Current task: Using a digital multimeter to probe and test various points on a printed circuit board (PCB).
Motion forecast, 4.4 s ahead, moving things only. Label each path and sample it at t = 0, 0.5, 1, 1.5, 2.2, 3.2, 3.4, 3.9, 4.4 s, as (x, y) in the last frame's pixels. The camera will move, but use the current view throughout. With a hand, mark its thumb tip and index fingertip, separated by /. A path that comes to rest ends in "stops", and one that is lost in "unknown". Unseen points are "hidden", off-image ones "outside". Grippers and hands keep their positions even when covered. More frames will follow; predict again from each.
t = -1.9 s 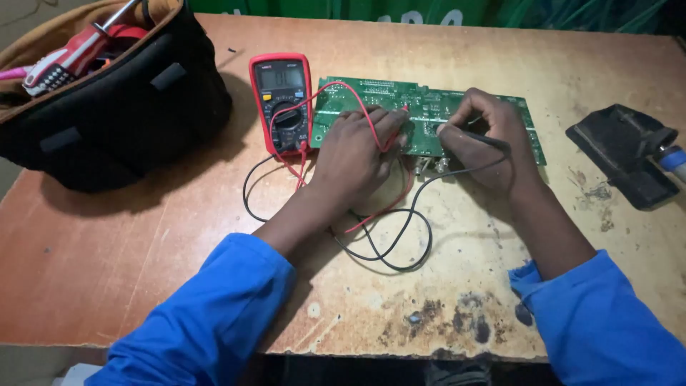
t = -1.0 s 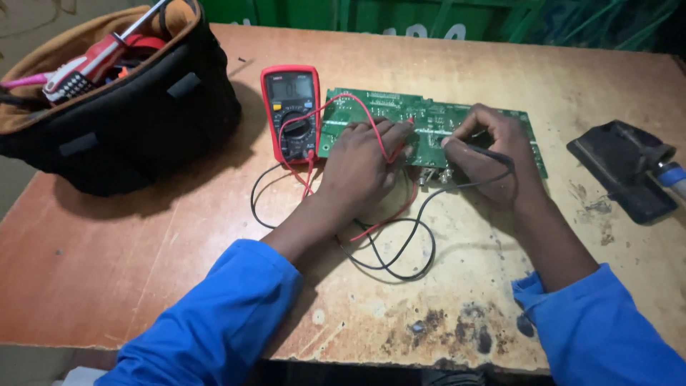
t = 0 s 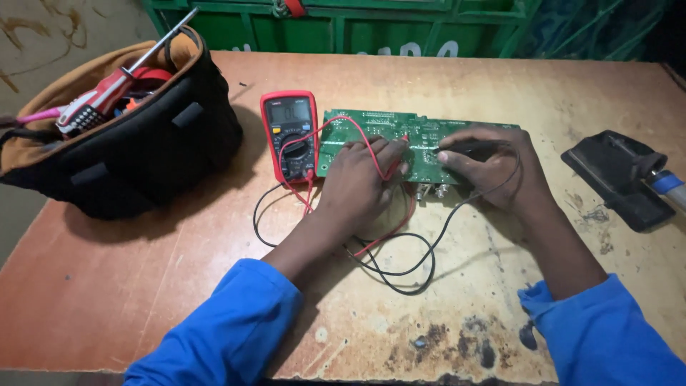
black multimeter probe: (472, 146) (507, 114) (529, 108) (524, 112) (542, 127) (530, 133) (526, 132) (518, 133) (519, 131)
right hand: (437, 158)/(441, 147) (486, 110)/(479, 114) (512, 101)/(499, 115) (505, 109)/(492, 123) (517, 118)/(514, 127) (506, 127)/(503, 126) (505, 129)/(502, 126) (503, 132)/(502, 123) (489, 126)/(487, 119)

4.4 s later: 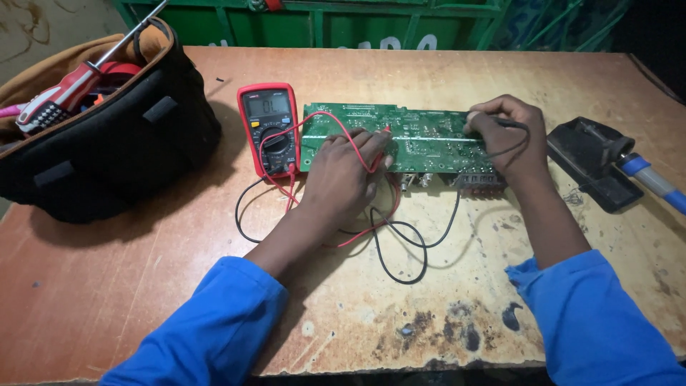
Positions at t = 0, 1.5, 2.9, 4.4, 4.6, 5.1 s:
black multimeter probe: (497, 121) (477, 125) (473, 127) (470, 130) (466, 129) (475, 124)
right hand: (468, 116)/(466, 110) (457, 123)/(454, 112) (453, 128)/(452, 116) (452, 131)/(451, 118) (449, 131)/(450, 118) (459, 123)/(454, 112)

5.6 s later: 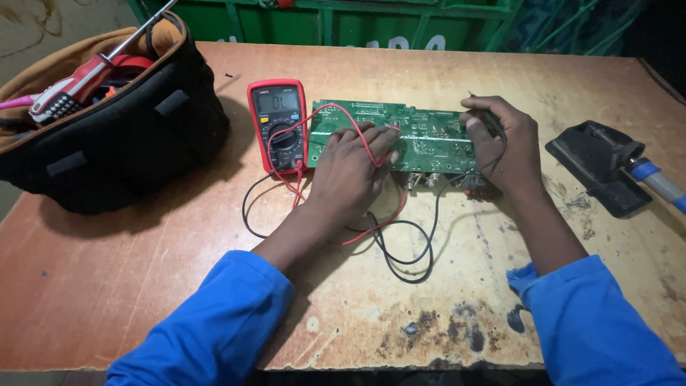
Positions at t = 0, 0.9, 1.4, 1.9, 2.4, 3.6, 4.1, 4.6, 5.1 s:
red multimeter probe: (388, 145) (387, 146) (395, 156) stops
black multimeter probe: (488, 119) (484, 122) (476, 141) (474, 146) stops
left hand: (398, 156)/(402, 134) (397, 156)/(402, 135) (405, 162)/(407, 149) (407, 164)/(411, 156) (407, 163)/(411, 157) (406, 162)/(411, 156) (405, 161)/(412, 153) (407, 160)/(412, 154) (408, 160)/(411, 159)
right hand: (474, 123)/(462, 106) (465, 114)/(450, 113) (446, 141)/(436, 136) (439, 145)/(432, 137) (437, 149)/(429, 141) (442, 139)/(432, 139) (440, 140)/(429, 135) (440, 139)/(432, 135) (438, 143)/(428, 142)

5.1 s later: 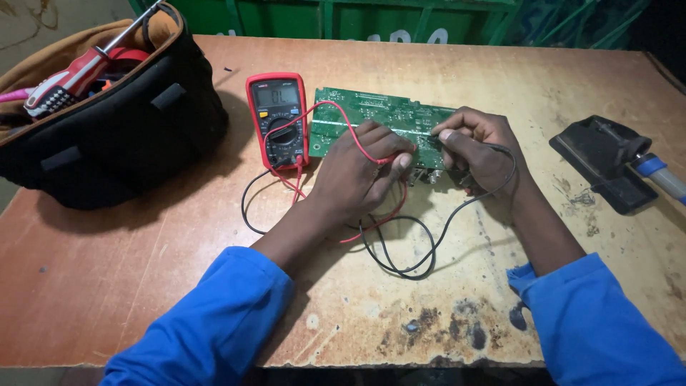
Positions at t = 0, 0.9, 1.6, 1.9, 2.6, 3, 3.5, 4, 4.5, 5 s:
black multimeter probe: (472, 142) (470, 142) (469, 142) (469, 142) (470, 142) (469, 143) (468, 146) (471, 122) (474, 125) (467, 127)
right hand: (440, 139)/(429, 138) (440, 136)/(427, 135) (439, 139)/(426, 139) (439, 138)/(426, 136) (437, 138)/(426, 137) (437, 138)/(427, 138) (428, 148)/(423, 140) (441, 131)/(441, 122) (445, 139)/(448, 152) (440, 144)/(446, 156)

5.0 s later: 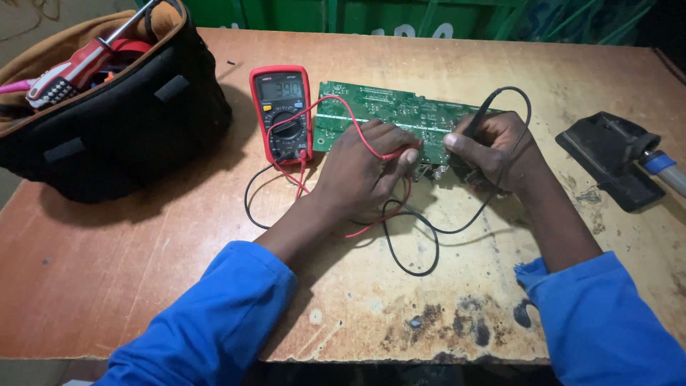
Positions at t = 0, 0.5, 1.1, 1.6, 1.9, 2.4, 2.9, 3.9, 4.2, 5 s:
red multimeter probe: (401, 151) (400, 153) (399, 153) (400, 153) (400, 154) (402, 156) (404, 157) (404, 156) (403, 156) (409, 196)
black multimeter probe: (474, 122) (454, 143) (448, 147) (446, 146) (467, 133) (492, 111) (507, 110) (494, 119) (494, 124) (462, 167)
left hand: (415, 152)/(419, 148) (414, 155)/(419, 146) (414, 154)/(418, 148) (414, 154)/(419, 147) (414, 155)/(419, 148) (416, 159)/(418, 152) (417, 161)/(419, 152) (416, 157)/(421, 148) (417, 158)/(417, 153) (422, 201)/(425, 193)
right hand: (447, 139)/(452, 152) (424, 148)/(429, 157) (418, 153)/(422, 152) (420, 150)/(423, 160) (435, 141)/(435, 154) (471, 110)/(469, 101) (484, 108)/(480, 102) (475, 119)/(472, 111) (473, 121)/(470, 113) (442, 165)/(438, 157)

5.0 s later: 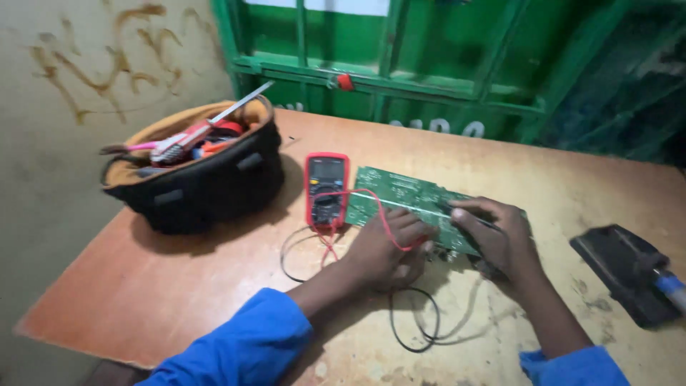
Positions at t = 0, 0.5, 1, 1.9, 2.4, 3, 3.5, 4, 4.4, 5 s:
red multimeter probe: (418, 240) (413, 236) (410, 211) (408, 215) (410, 214) (410, 215) (412, 217) (411, 216) (371, 165) (366, 163)
black multimeter probe: (472, 217) (464, 205) (462, 178) (454, 180) (458, 182) (479, 170) (482, 176) (480, 177) (480, 172) (466, 171)
left hand: (429, 247)/(433, 239) (424, 240)/(425, 231) (423, 214)/(425, 202) (420, 216)/(424, 204) (417, 218)/(426, 202) (424, 218)/(427, 204) (422, 217)/(427, 202) (423, 215)/(428, 201) (386, 168)/(393, 155) (370, 172)/(380, 156)
right hand: (453, 212)/(449, 204) (445, 203)/(438, 193) (445, 176)/(442, 166) (436, 184)/(435, 170) (431, 187)/(430, 172) (464, 169)/(459, 169) (461, 174)/(455, 177) (460, 173)/(452, 176) (459, 169)/(455, 167) (448, 173)/(438, 162)

